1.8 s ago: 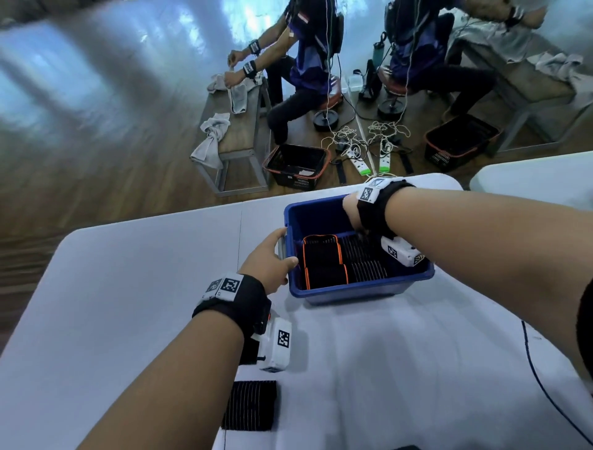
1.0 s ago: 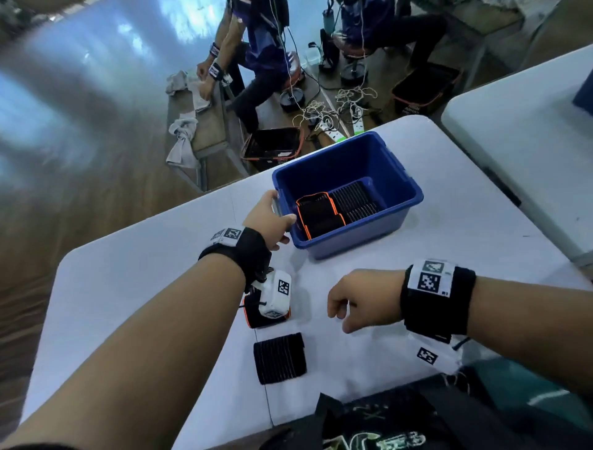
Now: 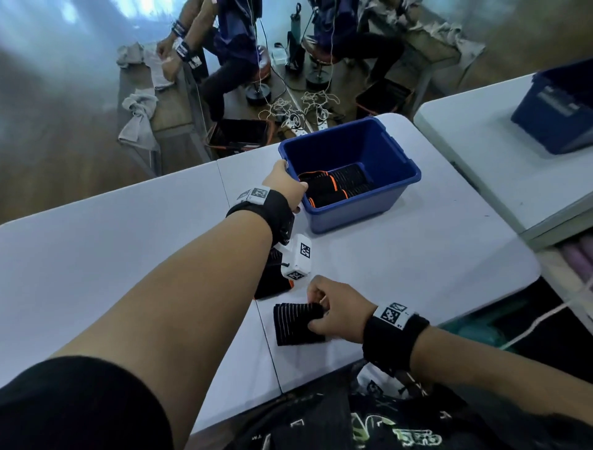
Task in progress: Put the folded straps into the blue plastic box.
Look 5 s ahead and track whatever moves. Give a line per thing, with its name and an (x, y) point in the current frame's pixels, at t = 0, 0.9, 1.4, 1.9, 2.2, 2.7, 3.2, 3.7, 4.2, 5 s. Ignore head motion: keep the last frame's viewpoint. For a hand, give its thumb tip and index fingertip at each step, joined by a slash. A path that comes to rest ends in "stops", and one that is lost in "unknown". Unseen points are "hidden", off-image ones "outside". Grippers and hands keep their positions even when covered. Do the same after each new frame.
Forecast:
black folded strap with grey stripes: (298, 324) (337, 156) (325, 174) (330, 176) stops
black folded strap with orange edges: (272, 277) (272, 277) (272, 277) (272, 277) (272, 277) (272, 277) (274, 274) (353, 272) (363, 267) (382, 257)
left hand: (303, 183)/(292, 166) (304, 183)/(291, 159) (301, 184)/(288, 159) (304, 182)/(291, 159) (301, 186)/(290, 163) (308, 186)/(292, 165) (310, 192)/(292, 164) stops
right hand: (314, 324)/(315, 304) (340, 154)/(337, 153) (323, 180)/(322, 173) (334, 162)/(338, 152) (362, 155)/(355, 165) (303, 286)/(295, 254) (279, 289)/(273, 258) (364, 286)/(358, 258) (370, 287)/(354, 247) (382, 266)/(374, 246)

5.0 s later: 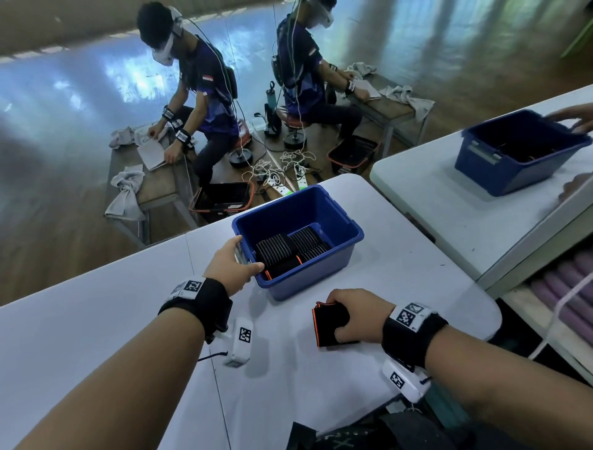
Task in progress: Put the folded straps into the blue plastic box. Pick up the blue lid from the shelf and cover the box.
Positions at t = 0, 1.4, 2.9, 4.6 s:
black folded strap with orange edges: (333, 324) (304, 262) (304, 260) hidden
blue plastic box: (297, 242) (298, 262) (298, 258) hidden
left hand: (263, 265)/(242, 235) (256, 289)/(238, 255) (255, 288)/(236, 255) unknown
right hand: (336, 332)/(329, 311) (308, 263)/(304, 253) (298, 253)/(299, 246) unknown

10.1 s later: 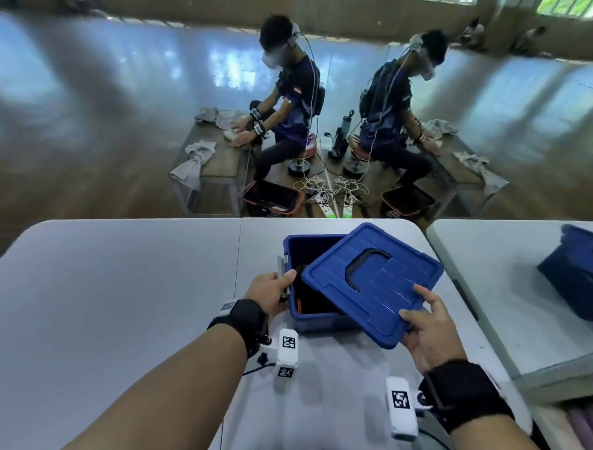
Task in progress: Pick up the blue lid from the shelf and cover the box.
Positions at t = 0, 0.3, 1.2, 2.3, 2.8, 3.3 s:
blue lid with black handle: (372, 281) (377, 280) (358, 276) (340, 273) (334, 275) (332, 275)
blue plastic box: (334, 286) (335, 286) (346, 286) (342, 292) (335, 294) (333, 294)
left hand: (295, 272)/(292, 279) (293, 272)/(289, 281) (287, 275)/(289, 278) (284, 277)/(266, 263) (279, 281)/(280, 284) (288, 286)/(281, 291)
right hand: (399, 312)/(409, 286) (387, 306)/(405, 286) (410, 273)/(409, 261) (390, 279)/(398, 268) (394, 281)/(392, 273) (385, 279)/(383, 271)

